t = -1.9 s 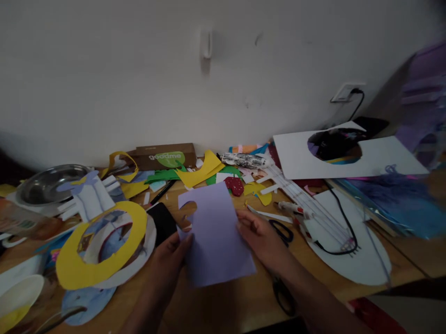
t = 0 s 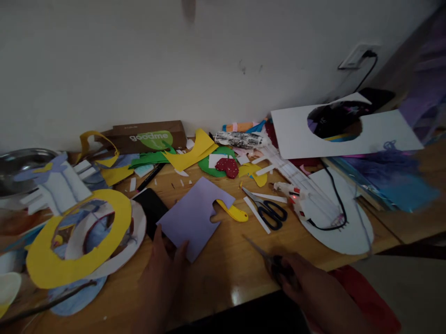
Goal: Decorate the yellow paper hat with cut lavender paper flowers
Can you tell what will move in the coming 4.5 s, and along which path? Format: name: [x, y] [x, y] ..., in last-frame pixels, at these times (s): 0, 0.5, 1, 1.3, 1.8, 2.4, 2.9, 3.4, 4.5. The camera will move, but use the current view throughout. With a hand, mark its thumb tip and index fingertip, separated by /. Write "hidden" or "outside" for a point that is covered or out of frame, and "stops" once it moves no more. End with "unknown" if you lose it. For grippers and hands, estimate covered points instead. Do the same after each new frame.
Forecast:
lavender paper sheet: [195, 217] [182, 196] [162, 210] [185, 215] [183, 220] [182, 229] [184, 230] [181, 230] [195, 219]
black-handled scissors: [273, 261] [246, 252] [216, 243] [222, 247] [223, 256] [225, 269] [225, 270] [226, 272] [223, 259]
left hand: [186, 238]/[158, 225] [173, 222]/[173, 220] [157, 222]/[159, 220] [179, 232]/[175, 229] [194, 233]/[193, 257] [197, 246]/[197, 250] [198, 249]/[198, 253] [199, 250]/[196, 252] [190, 253]/[191, 259]

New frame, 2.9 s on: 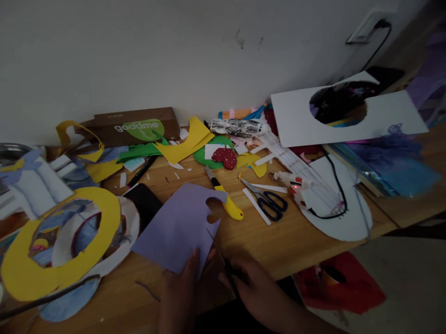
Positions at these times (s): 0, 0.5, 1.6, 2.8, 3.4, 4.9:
lavender paper sheet: [179, 228] [175, 229] [191, 217] [193, 209] [204, 207] [233, 210]
black-handled scissors: [225, 266] [226, 268] [223, 255] [224, 253] [225, 258] [227, 253]
left hand: [196, 247]/[196, 250] [197, 248]/[194, 250] [187, 254]/[188, 259] [200, 237]/[199, 260] [199, 239]/[189, 260] [204, 231]/[200, 244]
right hand: [218, 276]/[218, 281] [221, 278]/[211, 276] [227, 270]/[215, 258] [232, 270]/[221, 262] [232, 273]/[220, 267] [233, 266]/[222, 264]

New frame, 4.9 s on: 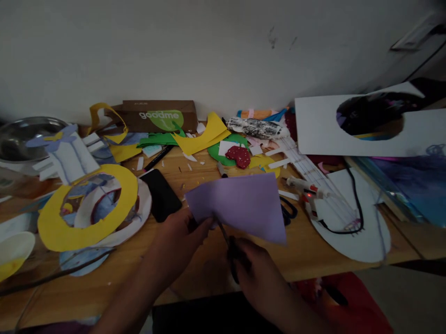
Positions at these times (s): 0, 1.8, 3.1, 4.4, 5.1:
lavender paper sheet: [242, 204] [243, 237] [216, 187] [231, 196] [237, 203]
black-handled scissors: [229, 246] hidden [236, 254] [234, 251] [232, 250]
left hand: [212, 219]/[207, 231] [203, 219]/[207, 220] [214, 216]/[209, 218] [226, 224]/[222, 226] [222, 226]/[222, 230]

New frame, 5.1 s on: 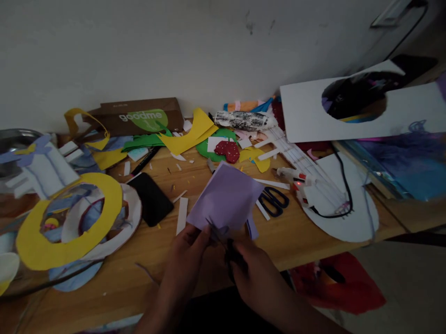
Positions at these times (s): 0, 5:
lavender paper sheet: [225, 199] [255, 254]
left hand: [211, 224]/[213, 228] [202, 238]/[204, 242]

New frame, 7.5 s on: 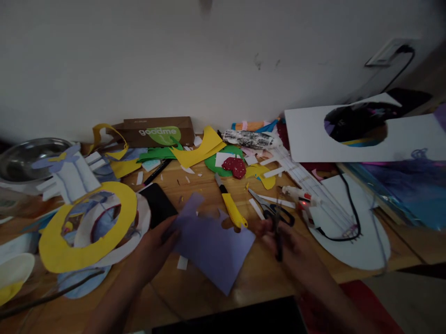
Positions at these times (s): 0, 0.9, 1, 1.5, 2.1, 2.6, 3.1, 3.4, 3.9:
lavender paper sheet: [211, 246] [217, 254] [226, 255] [232, 257] [221, 250] [215, 263] [226, 234] [213, 218] [196, 208]
black-handled scissors: hidden [259, 235] [261, 234] [254, 243] [280, 231] [257, 218] [274, 239] [267, 228] [246, 227]
left hand: [181, 230]/[182, 217] [170, 236]/[183, 234] [170, 233]/[189, 227] [219, 260]/[232, 252] [207, 254]/[212, 245] unknown

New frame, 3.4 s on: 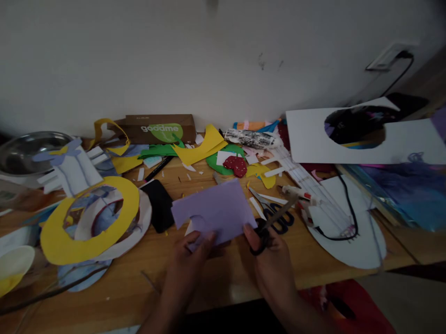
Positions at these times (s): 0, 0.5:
lavender paper sheet: [215, 213] [198, 203]
black-handled scissors: [268, 225] [247, 223]
left hand: [216, 232]/[215, 238] [209, 221]/[210, 231]
right hand: [245, 225]/[246, 224] [224, 224]/[224, 222]

